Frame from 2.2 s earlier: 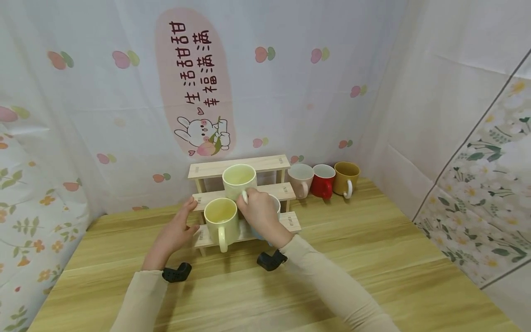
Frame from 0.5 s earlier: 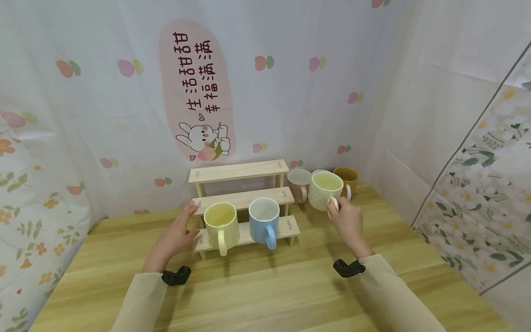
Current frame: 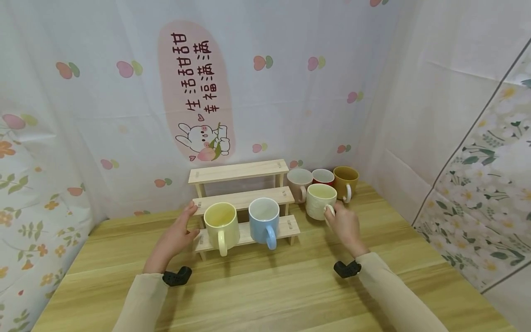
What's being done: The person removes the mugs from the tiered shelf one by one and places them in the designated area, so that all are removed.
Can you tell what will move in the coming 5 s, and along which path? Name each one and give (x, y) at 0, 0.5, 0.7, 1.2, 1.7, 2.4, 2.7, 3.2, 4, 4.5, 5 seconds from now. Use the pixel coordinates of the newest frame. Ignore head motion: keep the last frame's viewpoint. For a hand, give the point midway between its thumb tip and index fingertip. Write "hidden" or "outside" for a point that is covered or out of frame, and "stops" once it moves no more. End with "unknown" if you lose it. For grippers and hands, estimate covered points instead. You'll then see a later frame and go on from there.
light blue mug: (264, 220) (264, 220) (264, 220) (264, 220) (264, 220) (264, 220) (264, 220) (264, 220) (265, 215) (269, 216) (287, 222)
right hand: (334, 213) (328, 216) (325, 217) (317, 219) (328, 211) (316, 213) (308, 217) (293, 225) (277, 235) (286, 233) (305, 236)

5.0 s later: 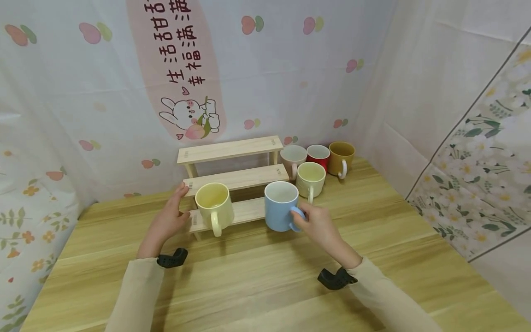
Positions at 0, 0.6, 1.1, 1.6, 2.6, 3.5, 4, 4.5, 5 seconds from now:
light blue mug: (281, 206) (325, 191) (340, 187) (338, 185) (339, 178) stops
right hand: (300, 218) (344, 203) (357, 198) (352, 193) (350, 190) (329, 191) (281, 208) (227, 232) (219, 229)

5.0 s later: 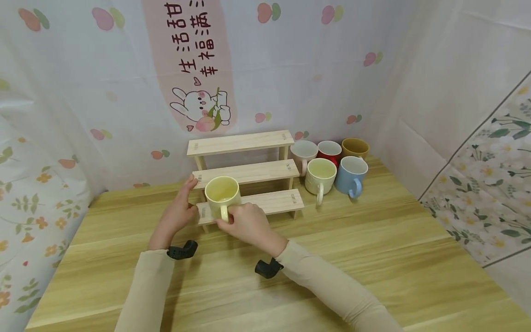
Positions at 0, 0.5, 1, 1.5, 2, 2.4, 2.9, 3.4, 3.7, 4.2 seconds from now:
pale yellow mug: (223, 198) (226, 199) (235, 203) (260, 210) (308, 195) (339, 189) (345, 192) stops
right hand: (228, 224) (241, 217) (254, 216) (282, 220) (329, 209) (359, 205) (363, 205) (360, 206) (357, 208) (355, 210)

